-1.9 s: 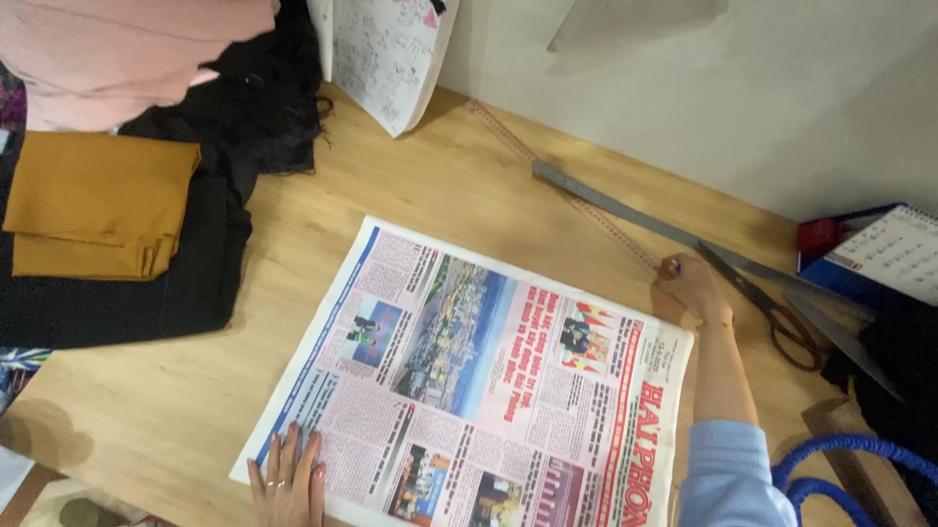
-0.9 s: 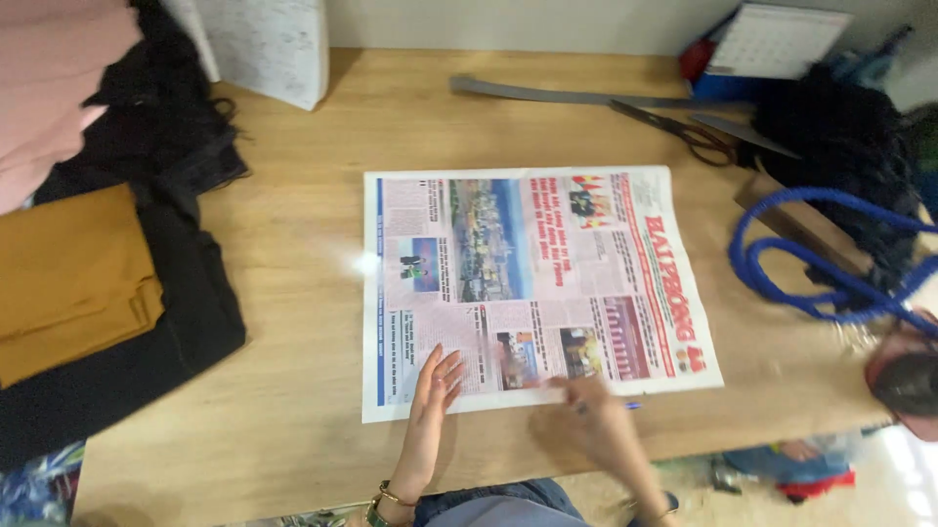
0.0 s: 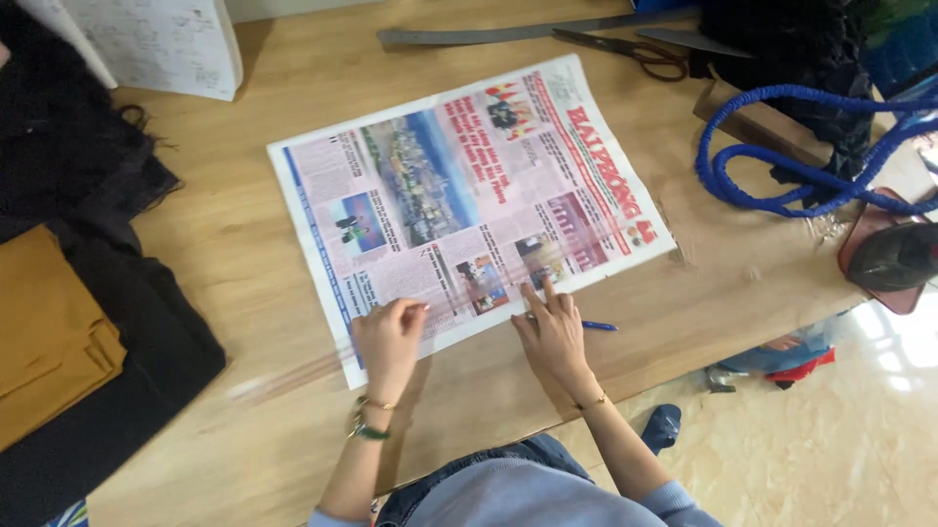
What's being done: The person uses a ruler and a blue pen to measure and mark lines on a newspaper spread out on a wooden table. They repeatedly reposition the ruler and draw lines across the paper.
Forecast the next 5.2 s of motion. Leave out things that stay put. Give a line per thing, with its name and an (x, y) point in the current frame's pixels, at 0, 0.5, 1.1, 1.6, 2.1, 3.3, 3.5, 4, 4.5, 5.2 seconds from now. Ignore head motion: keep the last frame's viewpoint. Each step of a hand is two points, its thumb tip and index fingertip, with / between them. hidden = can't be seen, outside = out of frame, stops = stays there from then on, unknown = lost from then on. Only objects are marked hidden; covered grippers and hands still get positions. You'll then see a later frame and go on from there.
clear plastic ruler with red markings: (428, 319) (494, 289) (488, 286) (500, 285) (480, 306) (491, 310) stops
blue pen: (583, 324) (594, 349) (571, 324) (549, 293) (524, 310) (552, 312) stops
left hand: (425, 307)/(422, 309) (484, 307)/(480, 283) (488, 379)/(464, 338) (494, 382)/(469, 339) (491, 383)/(468, 341) (491, 375)/(460, 341) stops
right hand: (511, 318)/(523, 285) (527, 337)/(534, 310) (508, 324)/(506, 298) (490, 297)/(490, 275) (470, 318)/(465, 298) (494, 317)/(489, 298) stops

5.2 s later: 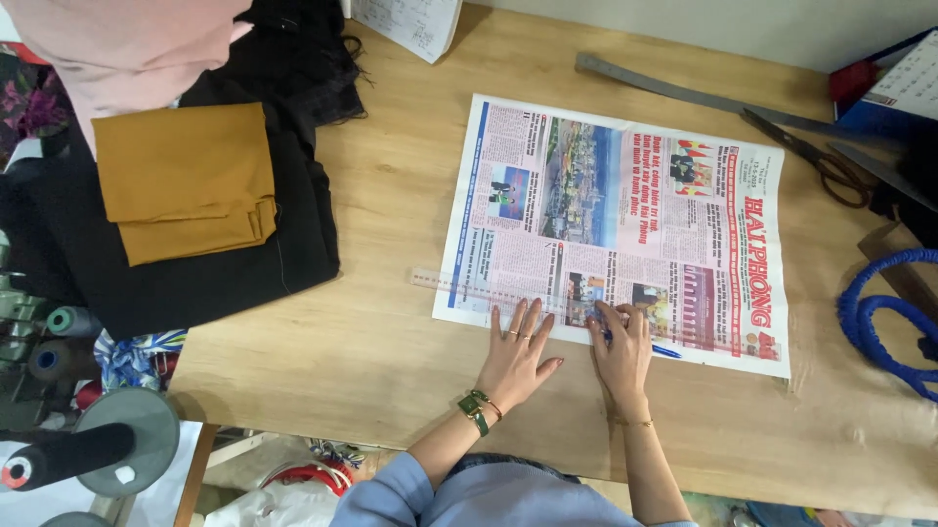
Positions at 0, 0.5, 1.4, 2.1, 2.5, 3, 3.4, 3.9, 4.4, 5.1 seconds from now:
clear plastic ruler with red markings: (592, 309) (596, 315) (594, 313) (588, 310) (587, 308) (584, 308) (584, 309) (574, 311) (569, 309) (574, 328)
blue pen: (646, 344) (645, 346) (645, 346) (636, 342) (636, 341) (675, 405) (658, 343) (646, 341) (723, 420) (877, 420)
left hand: (563, 362)/(552, 317) (561, 361)/(551, 316) (561, 359)/(552, 317) (563, 360)/(553, 314) (564, 359)/(554, 314) (564, 359)/(552, 313) (566, 359)/(551, 313) (534, 329)/(518, 303) (554, 314)/(543, 303) (578, 313)/(559, 314)
right hand: (590, 321)/(598, 305) (588, 320)/(597, 303) (589, 319)/(596, 303) (581, 315)/(589, 300) (583, 315)/(591, 298) (630, 370)/(641, 353) (601, 322)/(611, 299) (587, 334)/(592, 305) (666, 387)/(676, 365) outside/(869, 398)

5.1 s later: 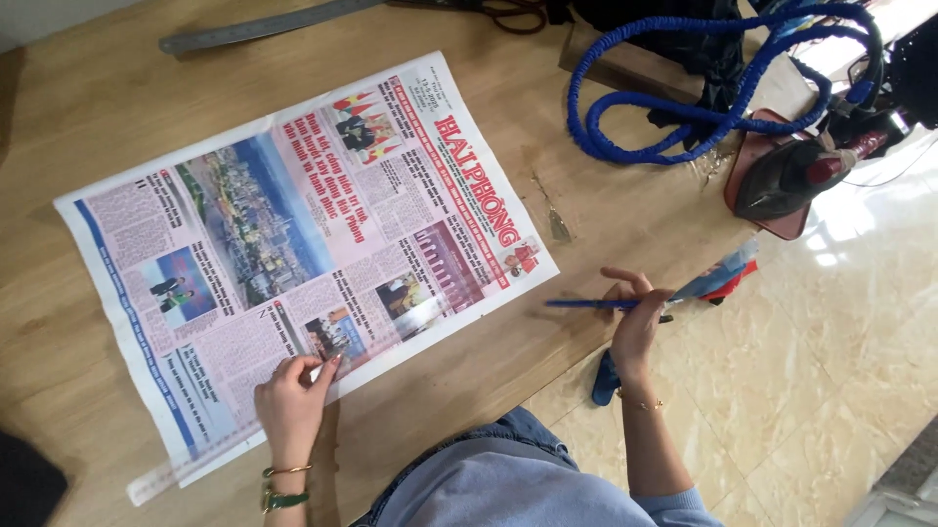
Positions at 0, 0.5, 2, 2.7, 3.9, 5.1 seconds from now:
clear plastic ruler with red markings: (344, 373) (292, 186) (344, 280) (376, 258) (524, 203) (498, 187)
blue pen: (604, 303) (595, 268) (351, 347) (454, 285) (594, 329) (580, 309)
left hand: (336, 360)/(322, 371) (320, 248)/(315, 239) (340, 413)/(333, 396) (247, 447)/(244, 434) (367, 332)/(341, 297) (506, 199)/(483, 155)
right hand: (672, 293)/(599, 276) (619, 274)/(601, 255) (354, 317)/(350, 330) (454, 267)/(443, 270) (562, 322)/(584, 297) (543, 298)/(555, 275)

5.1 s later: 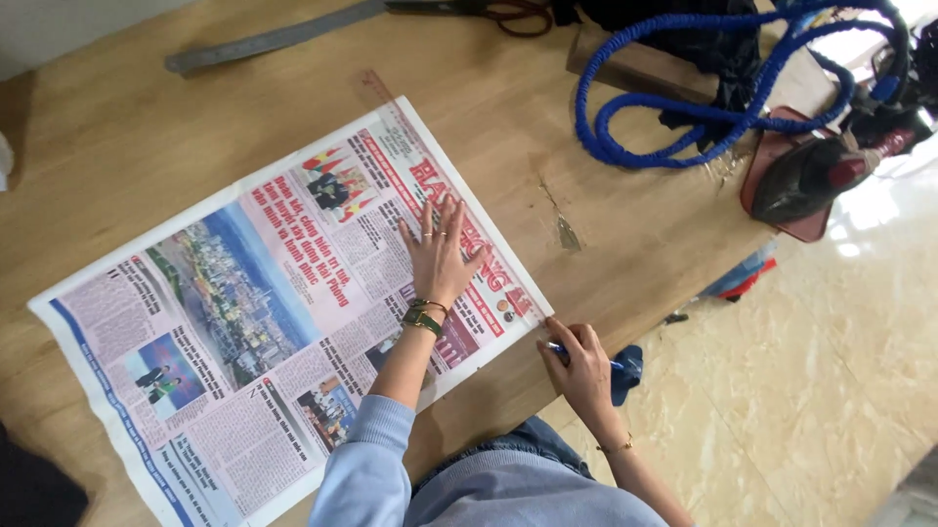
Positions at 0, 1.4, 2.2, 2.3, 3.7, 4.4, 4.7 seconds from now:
blue pen: (579, 356) (585, 456) (522, 212) (512, 195) (508, 142) (447, 120) (429, 110)
left hand: (491, 246)/(462, 202) (498, 246)/(460, 196) (484, 245)/(452, 202) (485, 243)/(453, 201) (480, 238)/(444, 181) (478, 242)/(438, 178) (476, 246)/(438, 175)
right hand: (539, 346)/(549, 321) (564, 452)/(566, 459) (533, 218)/(528, 205) (519, 200)/(518, 188) (506, 116)/(532, 79) (446, 116)/(442, 110) (426, 104)/(422, 101)

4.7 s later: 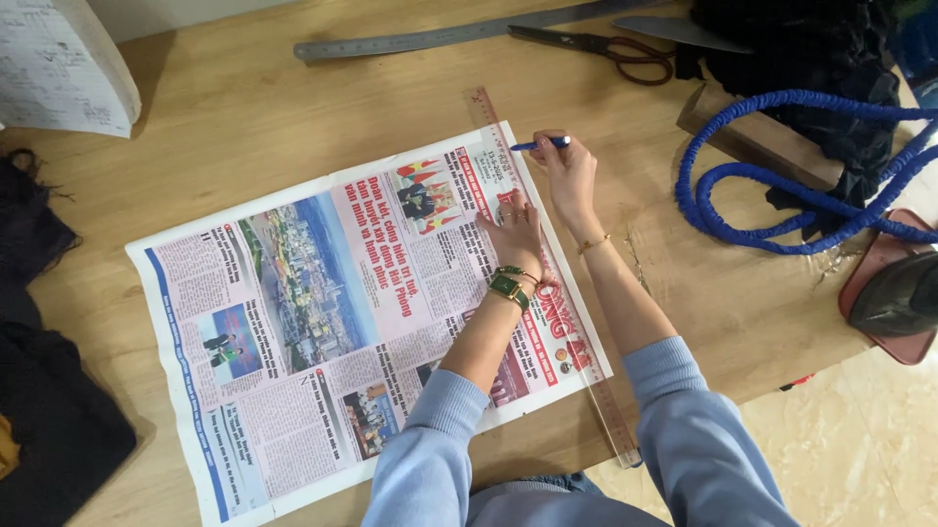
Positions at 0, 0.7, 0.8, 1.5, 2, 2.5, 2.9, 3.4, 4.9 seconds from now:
blue pen: (541, 143) (554, 174) (572, 214) (547, 158) (583, 235) (625, 334) (648, 402) (649, 393) (669, 394)
left hand: (552, 286)/(530, 207) (558, 283)/(532, 208) (555, 282)/(532, 206) (581, 273)/(532, 200) (553, 278)/(529, 203) (557, 289)/(552, 272) (553, 289)/(552, 273) (571, 326)/(545, 259) (498, 484)/(472, 422)
right hand: (540, 137)/(535, 133) (550, 170)/(545, 169) (569, 210)/(565, 209) (544, 153)/(541, 152) (580, 229)/(577, 231) (624, 332)/(615, 323) (644, 402)/(634, 395) (652, 392)/(640, 382) (634, 393)/(639, 362)

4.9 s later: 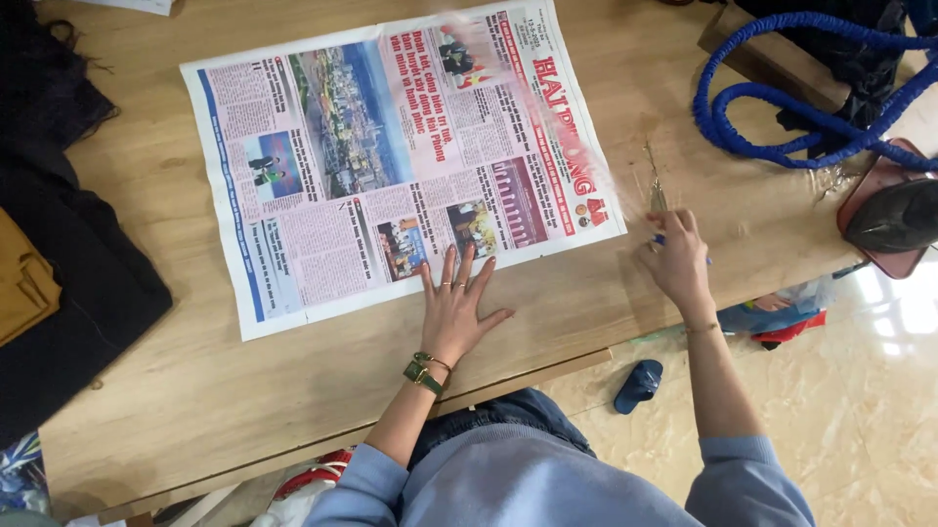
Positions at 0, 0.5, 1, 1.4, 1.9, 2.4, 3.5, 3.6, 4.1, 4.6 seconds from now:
clear plastic ruler with red markings: (564, 132) (427, 264) (427, 264) (430, 263) (428, 267) (424, 268) (419, 267) (418, 266) (419, 264) (427, 265)
blue pen: (677, 247) (606, 225) (566, 253) (530, 262) (522, 264) (519, 264) (532, 260) stops
left hand: (515, 313)/(494, 260) (504, 310)/(497, 287) (379, 326)/(327, 294) (324, 338)/(269, 322) (320, 338)/(260, 320) (319, 337)/(265, 319) (311, 337)/(257, 316) (310, 337)/(260, 317) (313, 338)/(257, 315) (319, 336)/(266, 318)
right hand: (645, 249)/(651, 221) (575, 242)/(561, 217) (499, 266)/(508, 232) (458, 273)/(474, 237) (458, 274)/(475, 245) (458, 273)/(474, 245) (465, 265)/(482, 232) (465, 264)/(483, 231) (463, 266)/(479, 233) (465, 267)/(478, 237)

